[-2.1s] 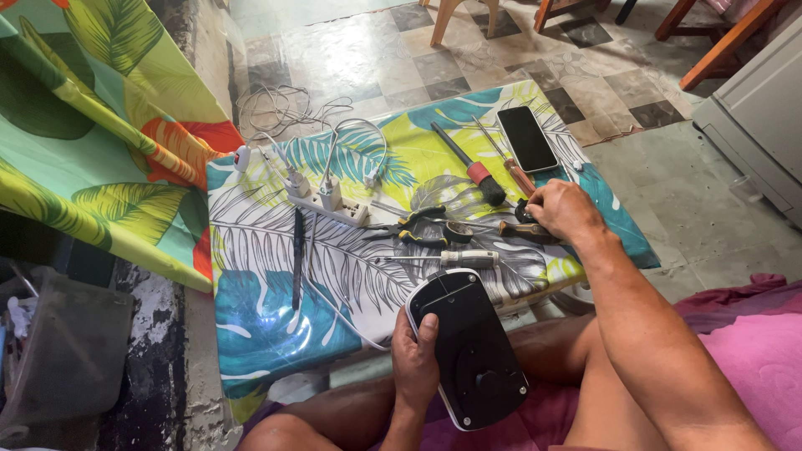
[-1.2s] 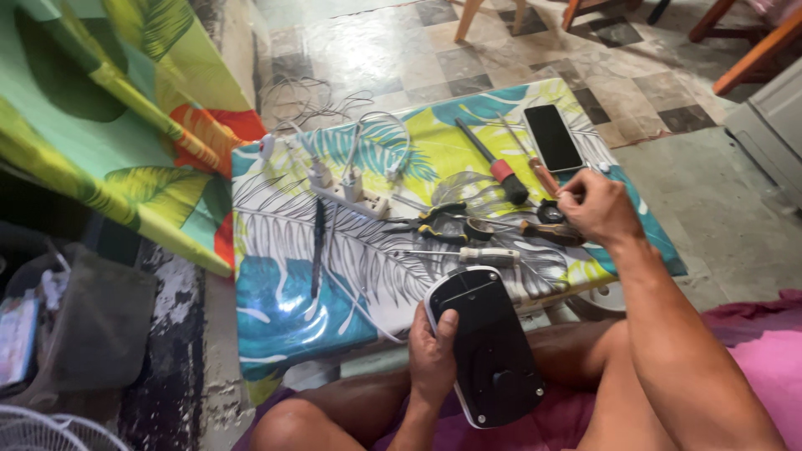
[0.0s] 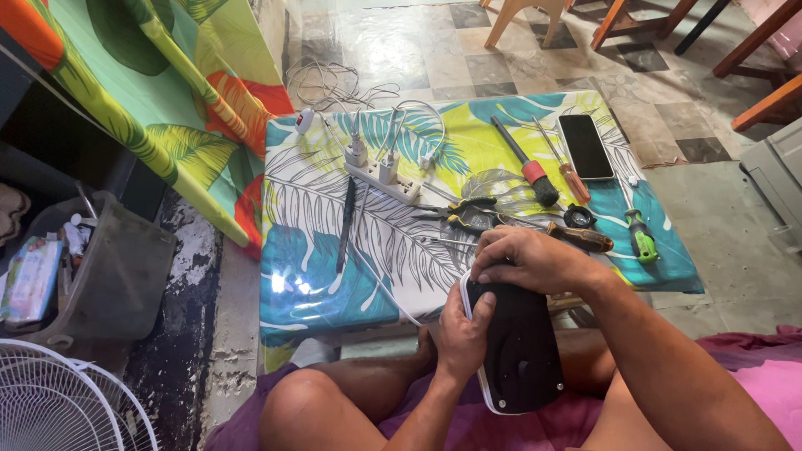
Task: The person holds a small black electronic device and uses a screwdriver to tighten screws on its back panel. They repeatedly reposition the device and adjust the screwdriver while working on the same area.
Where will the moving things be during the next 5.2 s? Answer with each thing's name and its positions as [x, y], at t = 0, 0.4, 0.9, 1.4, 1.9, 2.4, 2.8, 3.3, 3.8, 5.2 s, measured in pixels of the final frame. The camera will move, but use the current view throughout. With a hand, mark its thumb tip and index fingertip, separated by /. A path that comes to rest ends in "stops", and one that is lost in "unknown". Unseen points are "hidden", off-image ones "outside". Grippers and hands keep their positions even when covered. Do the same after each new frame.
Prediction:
right hand: [484, 281]/[475, 276] [479, 282]/[474, 277] [474, 281]/[483, 273] [475, 277]/[488, 277] [477, 279]/[488, 275] [477, 279]/[484, 271] [476, 280]/[487, 277] [477, 276]/[488, 277] [474, 285]/[485, 274] [477, 275]/[493, 279]

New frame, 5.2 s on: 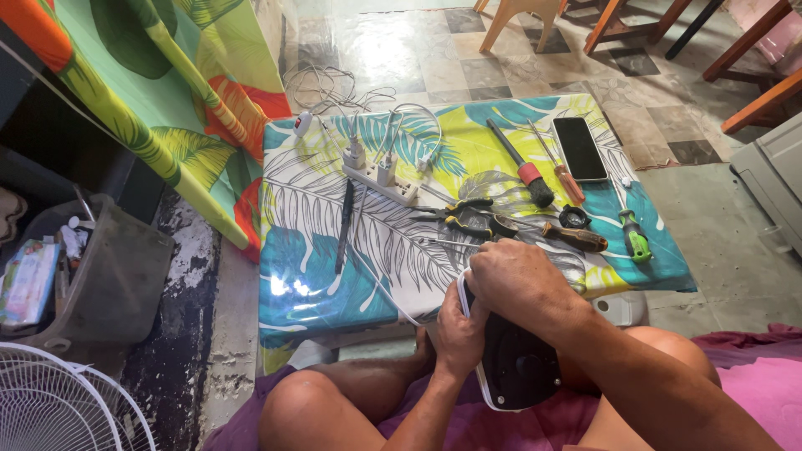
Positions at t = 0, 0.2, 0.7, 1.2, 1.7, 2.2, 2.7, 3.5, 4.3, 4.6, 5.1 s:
left hand: [491, 292]/[482, 282] [491, 291]/[484, 286] [488, 290]/[484, 283] [489, 291]/[483, 282] [488, 289]/[483, 284] [489, 290]/[482, 285] [489, 290]/[483, 288] [488, 294]/[480, 285] [486, 291]/[480, 276] [487, 294]/[454, 281] [486, 298]/[463, 288]
right hand: [474, 275]/[489, 279] [471, 275]/[488, 277] [472, 280]/[485, 275] [473, 274]/[488, 278] [470, 280]/[485, 276] [471, 275]/[487, 270] [465, 276]/[484, 277] [468, 279]/[483, 275] [471, 272]/[487, 274] [504, 264]/[508, 259] [576, 254]/[580, 224]

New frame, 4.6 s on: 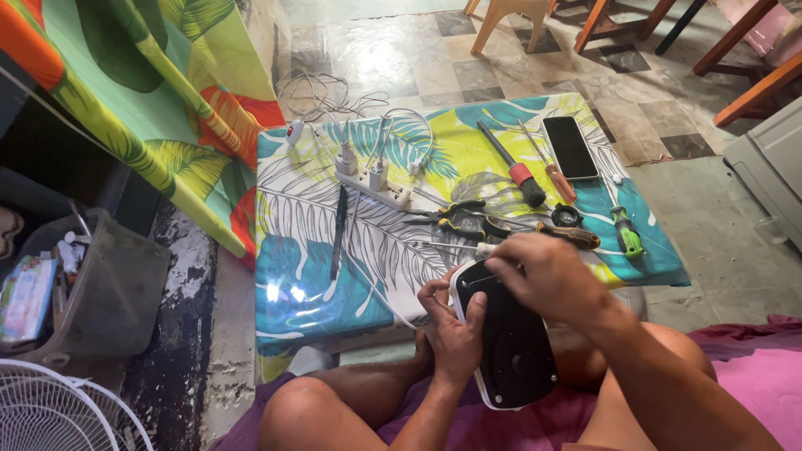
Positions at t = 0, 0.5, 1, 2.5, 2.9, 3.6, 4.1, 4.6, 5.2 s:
white and gray screwdriver: [482, 248] [482, 248] [482, 248] [482, 248] [482, 248] [527, 236] [576, 278] [554, 283] [529, 288]
brown and black screwdriver: [561, 233] [558, 234] [577, 229] [596, 205] [557, 230] [540, 229] stops
right hand: [495, 263]/[499, 259] [569, 252]/[571, 222] [583, 241]/[596, 220] [602, 219]/[622, 198] [549, 249]/[557, 234] [538, 248]/[542, 229] [558, 292]/[593, 254] [534, 293]/[558, 258] [514, 299]/[537, 262]

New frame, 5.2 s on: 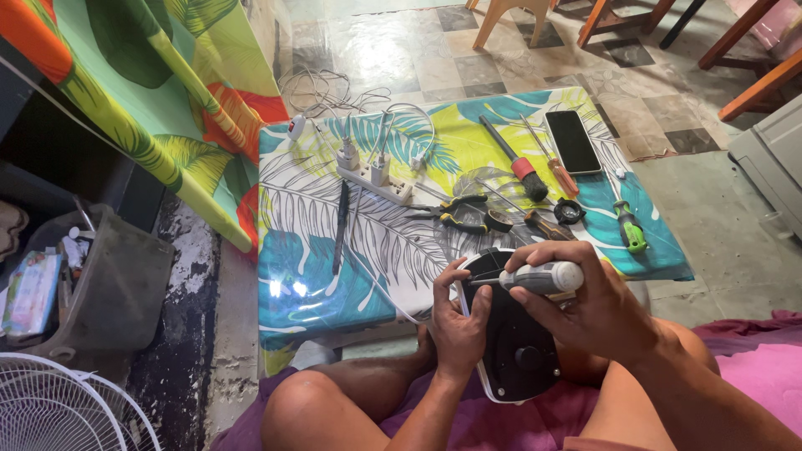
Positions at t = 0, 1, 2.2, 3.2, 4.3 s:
white and gray screwdriver: [534, 278] [529, 278] [518, 243] [507, 257] [507, 257]
right hand: [517, 294]/[541, 257] [509, 294]/[532, 255] [508, 261]/[528, 213] [489, 277]/[485, 221] [497, 278]/[487, 209]

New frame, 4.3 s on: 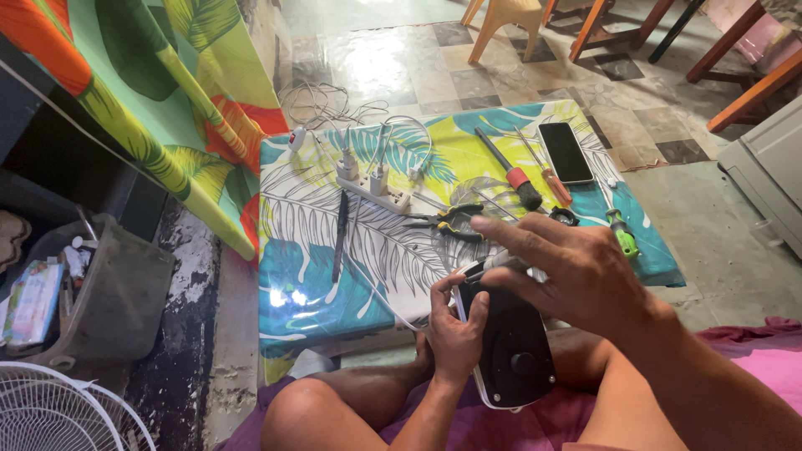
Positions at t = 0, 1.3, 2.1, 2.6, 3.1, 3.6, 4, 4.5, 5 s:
black device with white rim: [506, 336] [516, 354] stops
white and gray screwdriver: [499, 259] hidden hidden [524, 293] hidden hidden hidden hidden hidden
right hand: [490, 280]/[479, 214] [527, 328]/[519, 296] [536, 316]/[526, 293] [520, 308]/[519, 282] [521, 306]/[529, 286] [528, 318]/[516, 290] [522, 313]/[522, 291] [518, 316]/[503, 278] [500, 297]/[521, 275]

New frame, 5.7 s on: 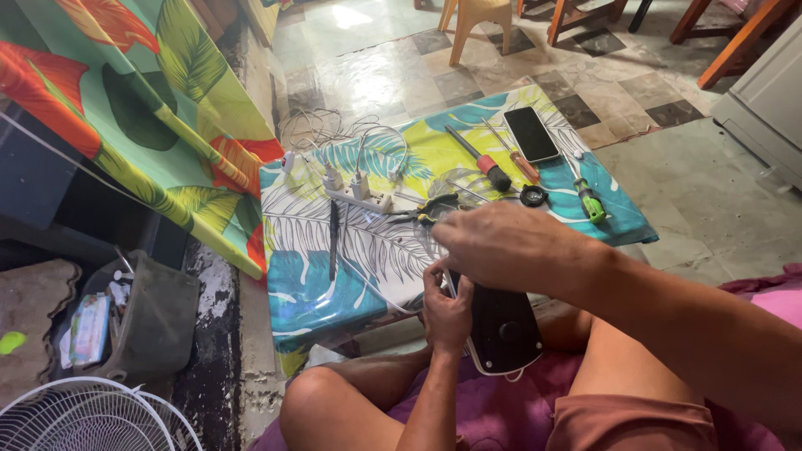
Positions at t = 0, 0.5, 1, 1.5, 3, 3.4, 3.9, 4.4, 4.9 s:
left hand: [470, 276]/[448, 266] [468, 271]/[446, 263] [463, 270]/[445, 255] [462, 271]/[447, 258] [470, 271]/[440, 252] [469, 271]/[443, 258] [468, 274]/[441, 257] [470, 276]/[446, 260] [453, 278]/[429, 258]
right hand: [455, 264]/[456, 246] [474, 274]/[452, 265] [457, 264]/[467, 240] [472, 264]/[481, 255] [464, 275]/[464, 268] [470, 268]/[465, 255] [476, 280]/[471, 272] [478, 276]/[476, 267] [500, 252]/[502, 251]

